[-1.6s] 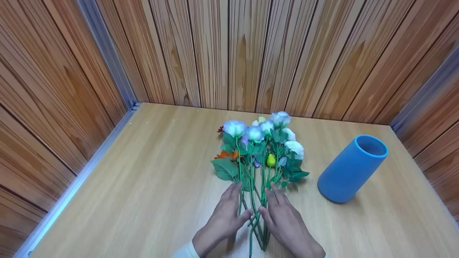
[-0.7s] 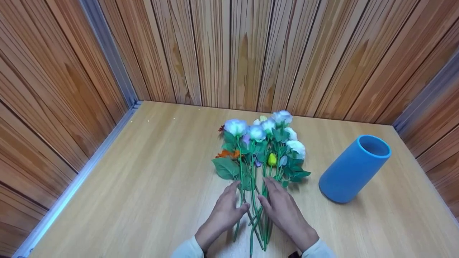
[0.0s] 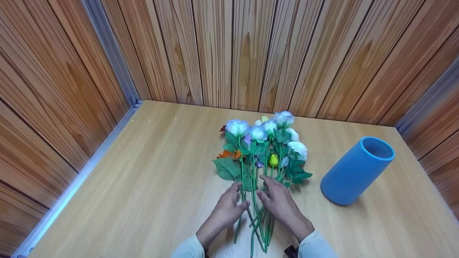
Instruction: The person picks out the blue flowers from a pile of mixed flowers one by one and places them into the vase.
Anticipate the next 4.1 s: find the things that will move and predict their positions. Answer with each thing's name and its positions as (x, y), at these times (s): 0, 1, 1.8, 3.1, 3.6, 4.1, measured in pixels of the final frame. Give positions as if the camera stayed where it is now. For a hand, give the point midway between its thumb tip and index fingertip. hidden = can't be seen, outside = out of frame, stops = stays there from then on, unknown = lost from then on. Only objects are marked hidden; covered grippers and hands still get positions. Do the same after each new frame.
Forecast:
pale blue rose with leafy stem: (242, 161) (242, 161) (243, 161) (247, 158) (255, 157) (258, 156)
left hand: (249, 190) (248, 191) (248, 192) (251, 191) (256, 193) (259, 194)
right hand: (262, 183) (259, 180) (260, 179) (259, 167) stops

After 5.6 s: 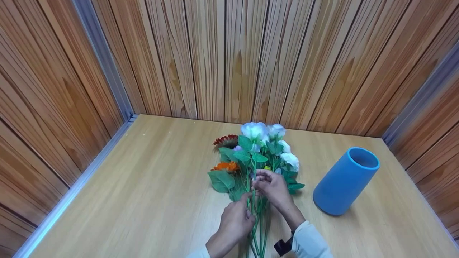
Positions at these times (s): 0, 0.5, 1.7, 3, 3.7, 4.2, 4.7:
pale blue rose with leafy stem: (255, 167) (259, 164) (276, 157) (296, 147) (308, 142) (318, 140) (335, 140)
right hand: (258, 177) (263, 173) (278, 165) (297, 157) (309, 151) (319, 148) (335, 148)

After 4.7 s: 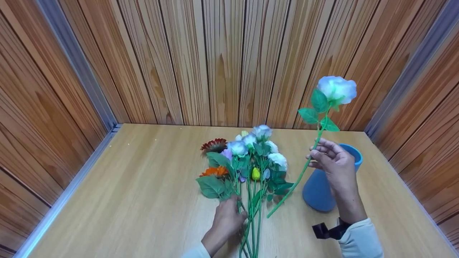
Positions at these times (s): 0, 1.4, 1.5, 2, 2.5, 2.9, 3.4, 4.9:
pale blue rose with leafy stem: (318, 138) (365, 128) (370, 127) (397, 126) (415, 129) (431, 132) (454, 134) outside
right hand: (319, 146) (362, 135) (366, 135) (389, 134) (404, 135) (419, 136) (441, 138) outside

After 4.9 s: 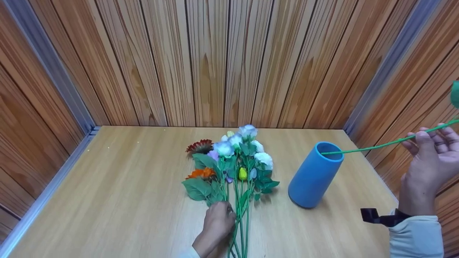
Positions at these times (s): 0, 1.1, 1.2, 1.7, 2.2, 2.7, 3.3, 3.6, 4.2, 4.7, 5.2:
pale blue rose with leafy stem: (439, 128) (380, 121) (376, 122) (369, 125) (360, 129) (353, 131) (349, 134) (348, 137) (347, 140) (349, 139) (345, 138)
right hand: (433, 129) (369, 134) (366, 134) (359, 138) (352, 143) (347, 147) (345, 149) (345, 149) (343, 151) (345, 155) (336, 156)

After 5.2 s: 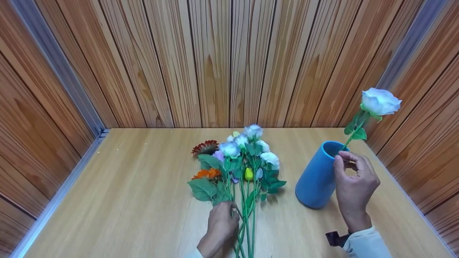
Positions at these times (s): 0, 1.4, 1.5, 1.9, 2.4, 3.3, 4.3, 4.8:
pale blue rose with leafy stem: (229, 181) (229, 180) (229, 181) (229, 180) (229, 179) (231, 178) (234, 176) (237, 175)
left hand: (240, 212) (232, 204) (232, 205) (233, 206) (234, 206) (235, 205) (239, 206) (241, 206)
right hand: (343, 155) (291, 161) (291, 161) (288, 162) (280, 163) (268, 167) (260, 169) (257, 169)

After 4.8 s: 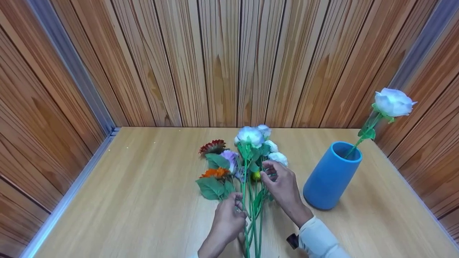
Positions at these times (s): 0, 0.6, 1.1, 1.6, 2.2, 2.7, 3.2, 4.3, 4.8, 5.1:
pale blue rose with leafy stem: (245, 174) (249, 172) (251, 171) (251, 171) (252, 171) (252, 170) (255, 168) (265, 163) (270, 158) (274, 156)
left hand: (249, 205) (252, 205) stops
right hand: (265, 168) (261, 168) (260, 170) (259, 168) (258, 167) (259, 168) (260, 167) (270, 161) (275, 157) (280, 155)

